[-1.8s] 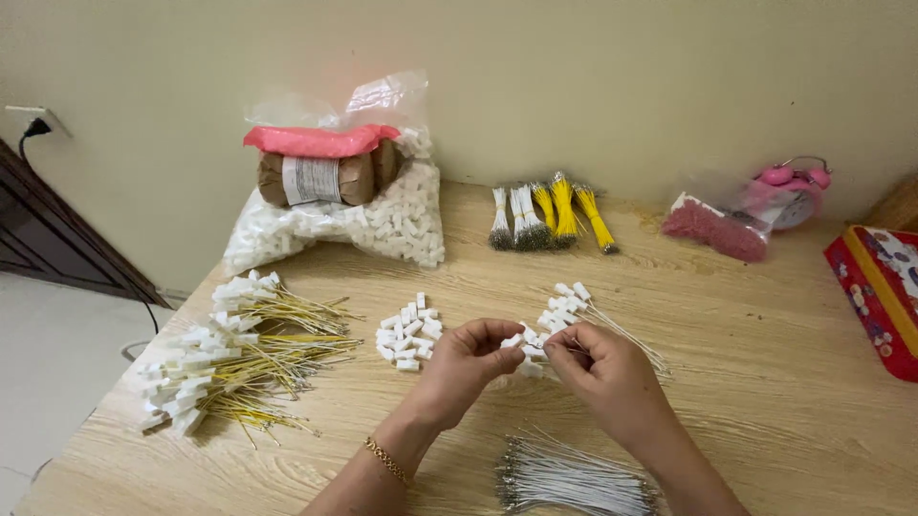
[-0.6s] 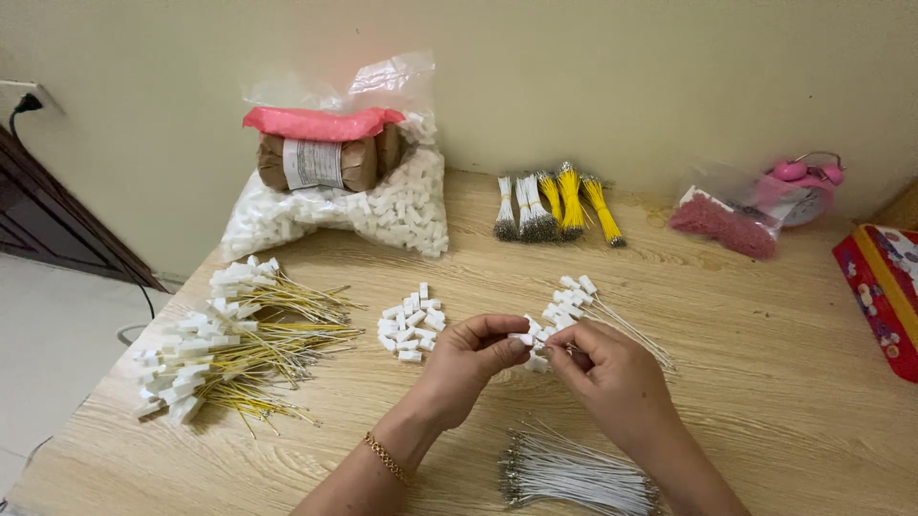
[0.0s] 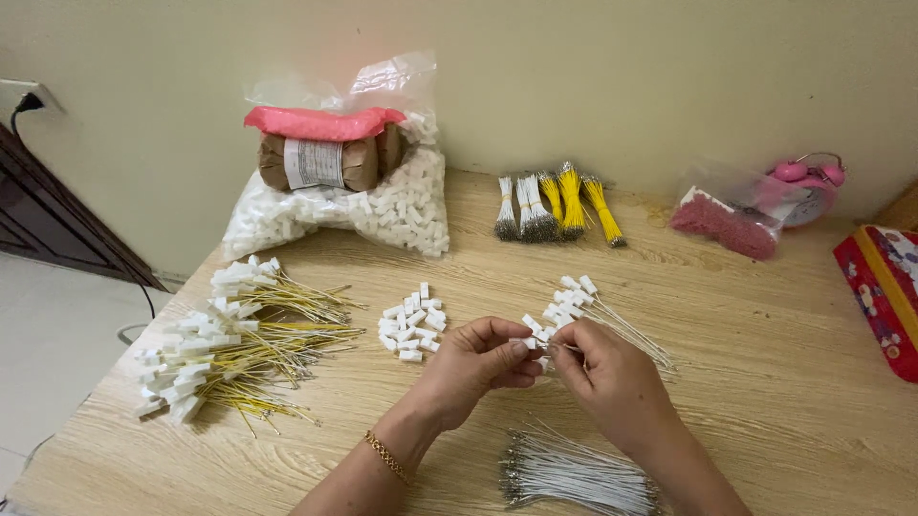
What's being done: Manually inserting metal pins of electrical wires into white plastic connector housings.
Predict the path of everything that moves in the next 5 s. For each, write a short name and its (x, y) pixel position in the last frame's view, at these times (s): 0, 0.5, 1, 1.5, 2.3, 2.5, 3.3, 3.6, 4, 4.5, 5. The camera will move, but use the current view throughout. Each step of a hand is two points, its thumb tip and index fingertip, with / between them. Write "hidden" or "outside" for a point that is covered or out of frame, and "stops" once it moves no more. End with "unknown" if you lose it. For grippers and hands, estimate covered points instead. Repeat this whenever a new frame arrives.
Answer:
white plastic connector housing: hidden hidden hidden hidden (506, 323) (511, 327) (528, 337) (531, 338) hidden hidden hidden
white wire with metal pins: hidden hidden hidden hidden (540, 348) (544, 346) (557, 346) (554, 346) (581, 346) hidden hidden
small bunch of white wires: hidden hidden hidden hidden hidden hidden hidden hidden hidden (540, 449) (554, 392)
large bundle of white wires: (579, 472) (579, 472) (579, 472) (579, 472) (579, 472) (579, 472) (579, 472) (579, 472) (579, 472) (563, 483) (553, 512)
left hand: (520, 346)/(527, 338) (522, 349)/(529, 340) (522, 345)/(530, 330) (483, 334)/(478, 319) (500, 321)/(506, 302) (505, 324)/(512, 311) (515, 335)/(519, 328) (520, 339)/(522, 329) (528, 343)/(514, 305) (535, 508)/(532, 480) outside/(546, 458)
right hand: (558, 355)/(559, 357) (557, 358)/(557, 359) (551, 356)/(548, 361) (571, 341)/(574, 328) (546, 359)/(540, 353) (550, 360)/(543, 351) (553, 356)/(553, 342) (549, 357)/(548, 354) (581, 352)/(578, 341) (548, 463)/(557, 453) (562, 402)/(560, 411)

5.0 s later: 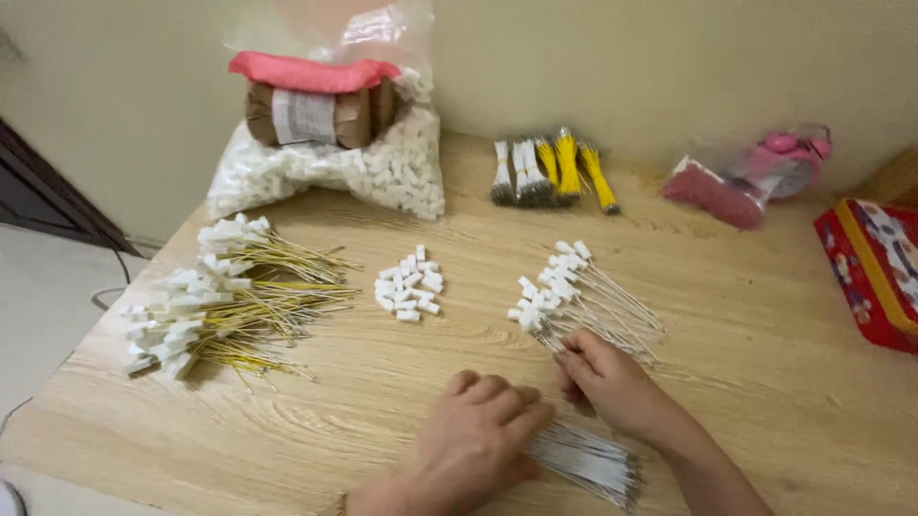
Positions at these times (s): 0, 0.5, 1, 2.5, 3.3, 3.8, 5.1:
small bunch of white wires: (556, 347) (593, 294) (574, 285) (581, 301) (586, 280) (599, 279) (598, 283)
left hand: (536, 471)/(551, 406) (471, 323)/(479, 307) (443, 304)/(449, 295) (522, 296)/(528, 290) (426, 278)/(430, 266) (459, 319)/(459, 312) (533, 283)/(546, 273)
right hand: (565, 356)/(562, 365) (591, 316)/(584, 312) (557, 304)/(556, 307) (565, 313)/(559, 313) (580, 292)/(583, 318) (595, 288)/(585, 281) (576, 297)/(568, 296)

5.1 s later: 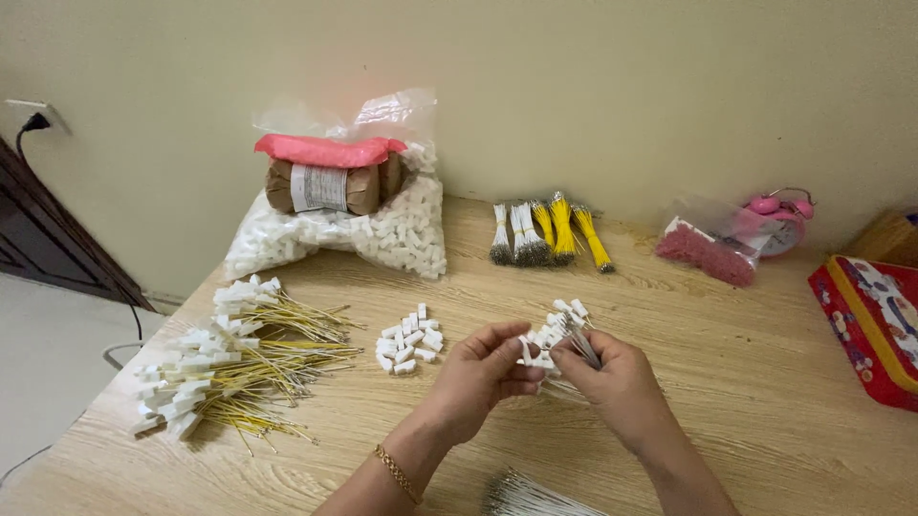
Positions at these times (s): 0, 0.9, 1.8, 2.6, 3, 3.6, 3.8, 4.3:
white plastic connector housing: hidden hidden hidden hidden hidden (536, 339) (534, 337) (515, 346)
small bunch of white wires: (581, 344) (552, 356) (554, 365) (566, 342) (561, 346) (569, 346) (563, 351) (554, 351)
left hand: (518, 345)/(531, 334) (514, 339)/(523, 345) (518, 341)/(523, 351) (433, 351)/(427, 346) (485, 356)/(495, 340) (527, 350)/(534, 355) (520, 347)/(530, 348) (500, 335)/(513, 334)
right hand: (560, 359)/(553, 357) (545, 371)/(543, 355) (556, 378)/(557, 359) (564, 355)/(569, 376) (557, 356)/(549, 359) (553, 357)/(545, 353) (548, 360)/(541, 363) (545, 370)/(548, 368)

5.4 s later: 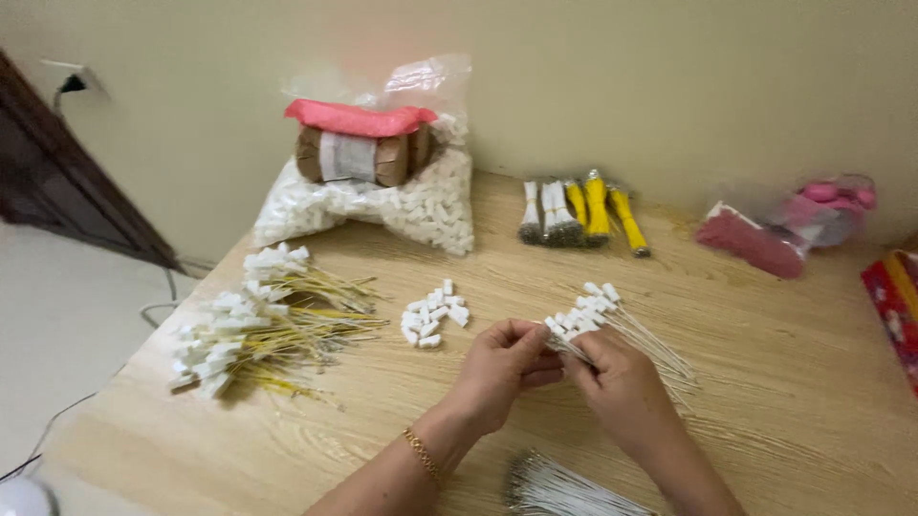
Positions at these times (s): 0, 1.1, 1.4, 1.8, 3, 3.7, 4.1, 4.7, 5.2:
white plastic connector housing: hidden hidden (559, 327) (560, 327) (558, 326) (555, 383) stops
white plastic connector housing: hidden hidden hidden hidden hidden hidden (469, 316) (566, 326) (557, 333)
small bunch of white wires: (574, 348) (595, 323) (608, 338) (600, 335) (582, 334) (594, 325) (597, 338) (601, 335) (605, 336)
left hand: (543, 331)/(545, 339) (512, 340)/(515, 335) (548, 319)/(554, 314) (545, 318)/(550, 315) (547, 331)/(549, 330) (416, 336)/(396, 322) (488, 321)/(494, 313) (558, 334)/(564, 343) (545, 326)/(556, 324)
right hand: (572, 365)/(572, 362) (592, 342)/(587, 347) (589, 347)/(579, 346) (586, 351)/(585, 345) (576, 350)/(581, 359) (598, 339)/(599, 334) (589, 350)/(579, 342) (583, 343)/(577, 349) (586, 344)/(584, 351)

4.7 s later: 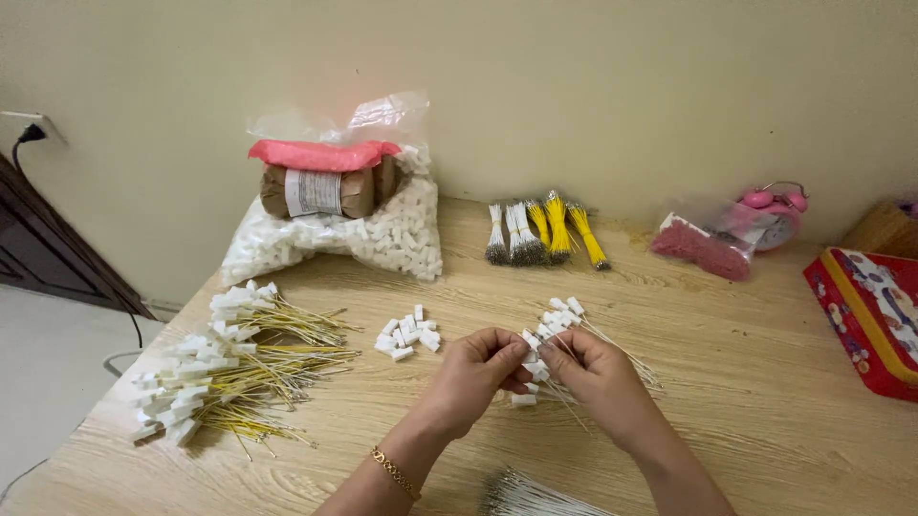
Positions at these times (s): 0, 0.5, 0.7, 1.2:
left hand: (522, 348)/(528, 357) (509, 341)/(520, 338) stops

